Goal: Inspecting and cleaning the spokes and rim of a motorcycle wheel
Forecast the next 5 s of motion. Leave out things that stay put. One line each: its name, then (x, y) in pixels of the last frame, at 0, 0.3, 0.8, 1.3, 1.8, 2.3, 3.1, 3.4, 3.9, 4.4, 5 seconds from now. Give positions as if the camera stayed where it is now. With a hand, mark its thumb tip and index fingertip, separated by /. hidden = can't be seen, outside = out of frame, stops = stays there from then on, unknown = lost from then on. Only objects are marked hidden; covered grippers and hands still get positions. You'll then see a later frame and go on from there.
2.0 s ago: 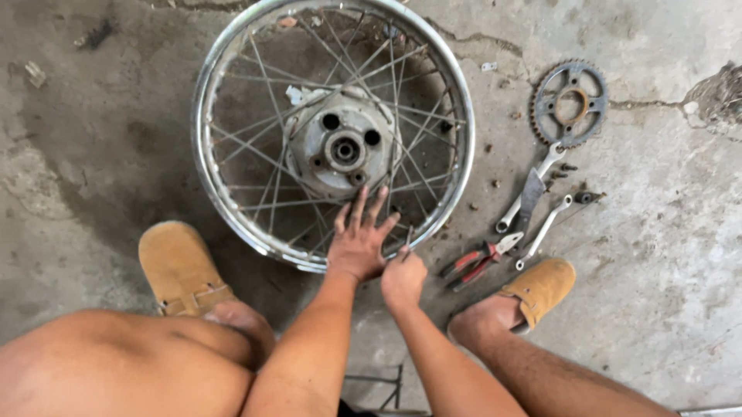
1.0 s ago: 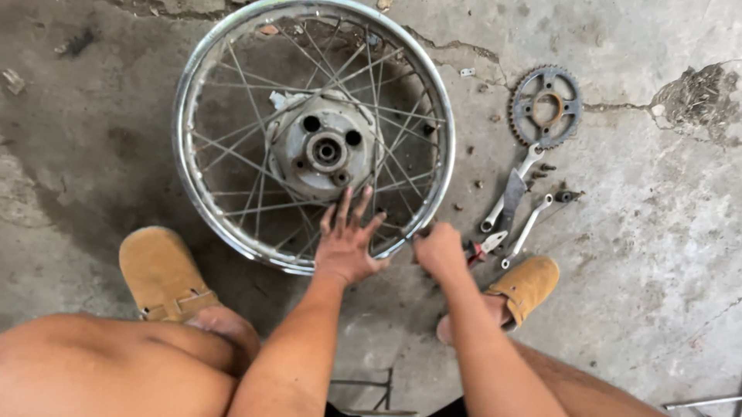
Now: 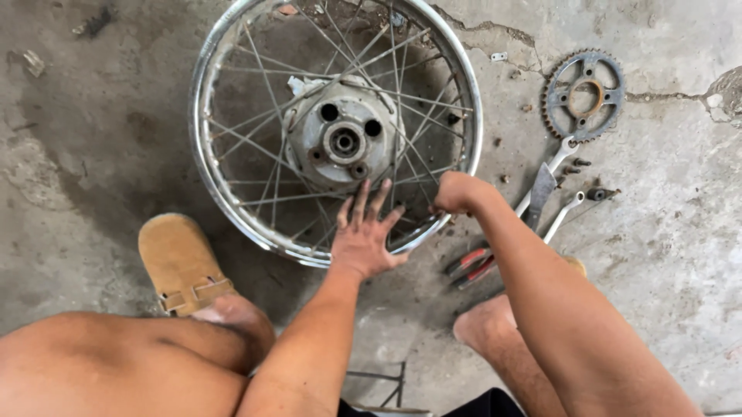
small dark spoke wrench: (436, 210) (438, 214) (430, 228) (423, 234) (421, 229) (449, 193) (410, 237) (405, 239) (406, 232) (392, 247) (417, 232)
left hand: (408, 255)/(400, 210) (407, 253)/(400, 209) (408, 254)/(401, 208) (407, 253)/(402, 207) (409, 248)/(405, 202) (415, 241)/(402, 198) (399, 258)/(380, 212) (393, 259)/(377, 213) (396, 256)/(375, 215) (382, 252)/(378, 216) (399, 256)/(378, 217)
right hand: (436, 209)/(448, 210) (438, 214)/(447, 217) (430, 230)/(438, 241) (425, 232)/(421, 247) (419, 234)/(418, 250) (442, 201)/(448, 204) (404, 244)/(406, 247) (404, 238)/(406, 242) (402, 233)/(412, 241) (387, 252)/(394, 249) (412, 243)/(414, 237)

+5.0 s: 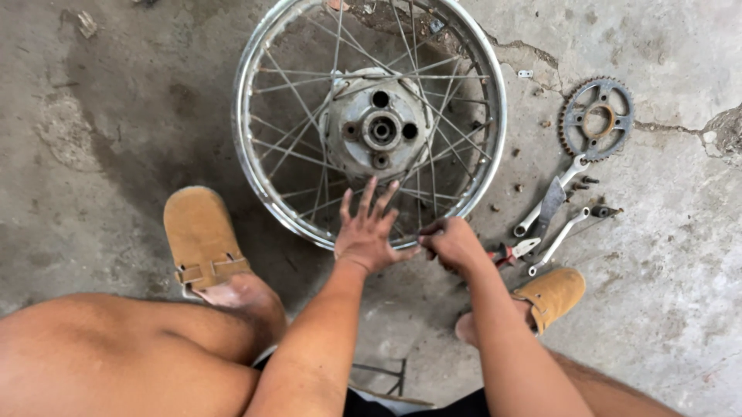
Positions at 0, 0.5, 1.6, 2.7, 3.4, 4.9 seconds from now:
small dark spoke wrench: (430, 232) (424, 227) (426, 217) (427, 221) (408, 242) (417, 221)
left hand: (413, 252)/(395, 213) (412, 253)/(393, 214) (413, 255)/(394, 215) (413, 253)/(393, 213) (414, 250)/(397, 210) (393, 260)/(379, 216)
right hand: (425, 242)/(426, 236) (419, 233)/(419, 228) (418, 231)/(427, 231) (418, 229)/(431, 240) (415, 246)/(402, 255) (408, 239)/(416, 228)

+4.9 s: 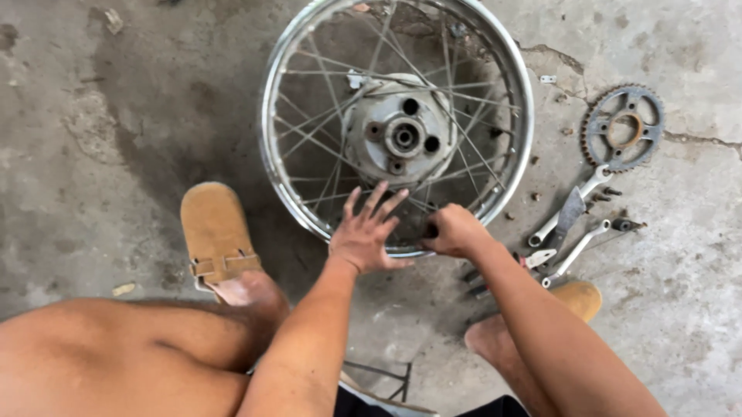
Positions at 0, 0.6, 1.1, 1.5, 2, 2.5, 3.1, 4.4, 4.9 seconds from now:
small dark spoke wrench: (431, 228) (427, 224) (420, 232) (399, 243) (401, 242) (448, 236) (457, 228) (418, 257) (456, 225)
left hand: (407, 265)/(395, 221) (407, 261)/(395, 220) (410, 263)/(396, 220) (399, 249)/(400, 219) (408, 247)/(402, 217) (421, 249)/(404, 215) (415, 256)/(407, 212) stops
right hand: (422, 245)/(430, 234) (418, 243)/(429, 236) (425, 238)/(432, 234) (398, 260)/(406, 263) (396, 262)/(407, 261) (437, 237)/(438, 235) (445, 226)/(446, 224) (412, 255)/(412, 241) (442, 225)/(438, 234)

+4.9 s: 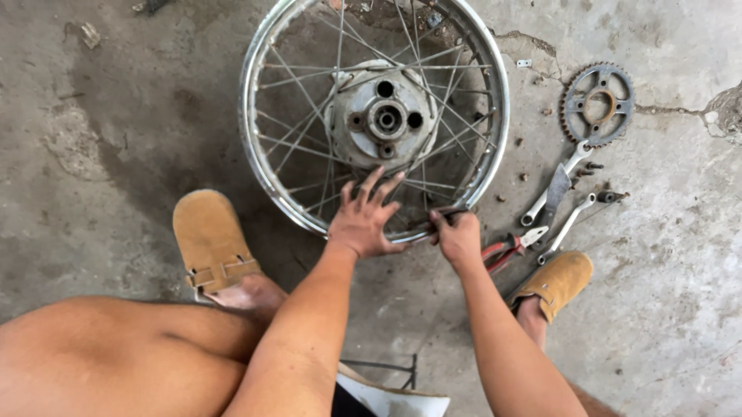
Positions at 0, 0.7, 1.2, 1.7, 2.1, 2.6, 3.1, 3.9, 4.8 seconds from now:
small dark spoke wrench: (448, 213) (420, 240) (404, 243) (443, 207) (443, 197) (436, 203) (419, 237) (439, 204) (444, 217)
right hand: (433, 215)/(429, 224) (409, 234)/(409, 229) (404, 253)/(401, 244) (432, 211)/(429, 211) (432, 196)/(430, 208) (424, 198)/(430, 213) (414, 240)/(411, 227) (425, 211)/(423, 223) (434, 217)/(431, 230)

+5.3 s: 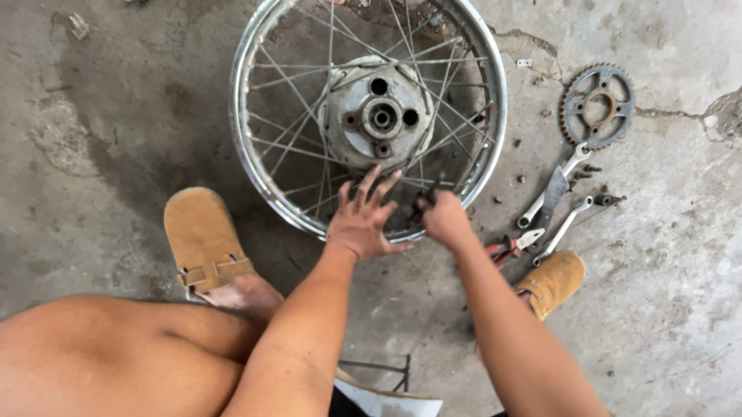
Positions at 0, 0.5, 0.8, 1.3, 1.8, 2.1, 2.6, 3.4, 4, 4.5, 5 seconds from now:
spoked motorcycle wheel: (369, 110) (368, 106) (368, 104) (370, 98) (367, 101) (368, 98) (366, 99) (364, 97) (368, 96) (364, 95) (384, 84)
small dark spoke wrench: (427, 199) (430, 198) (431, 224) (425, 221) (423, 219) (426, 213) (440, 193) (445, 201) (406, 236) (444, 182) (424, 183)
left hand: (406, 248)/(393, 208) (403, 246)/(391, 203) (405, 242)/(392, 202) (408, 239)/(395, 200) (406, 238)/(394, 200) (407, 236)/(396, 198) (406, 236)/(394, 196) (406, 234)/(392, 195) (395, 218)/(399, 195) (410, 231)/(398, 195) (398, 233)/(392, 195)
right hand: (421, 203)/(428, 207) (425, 194)/(428, 210) (421, 213)/(421, 227) (410, 212)/(416, 222) (408, 213)/(413, 220) (413, 214)/(419, 218) (426, 193)/(426, 199) (428, 200)/(426, 207) (401, 235)/(403, 219) (432, 185)/(430, 188) (424, 177)/(426, 188)

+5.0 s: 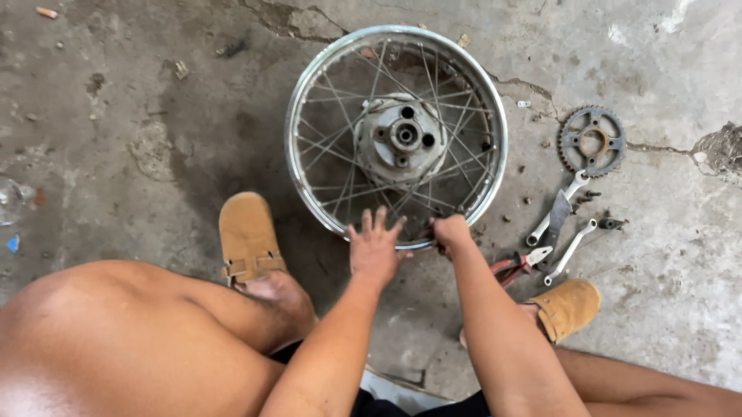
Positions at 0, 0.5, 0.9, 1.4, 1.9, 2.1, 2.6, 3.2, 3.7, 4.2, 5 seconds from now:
small dark spoke wrench: (432, 227) (436, 238) (426, 241) (397, 245) (435, 220) (433, 215) (428, 217) (407, 243) (442, 215) (433, 211) (418, 238)
left hand: (408, 256)/(403, 223) (400, 250)/(399, 217) (399, 246)/(399, 213) (388, 239)/(399, 213) (402, 241)/(393, 205) (403, 240)/(392, 203) (401, 245)/(393, 208) (385, 241)/(397, 210) (398, 245)/(396, 209) stops
right hand: (432, 221)/(434, 232) (424, 234)/(422, 241) (433, 226)/(423, 240) (398, 251)/(397, 238) (426, 218)/(423, 225) (420, 212)/(422, 217) (427, 209)/(426, 219) (405, 252)/(404, 236) (432, 215)/(430, 219) (426, 209)/(431, 217) (409, 235)/(418, 238)

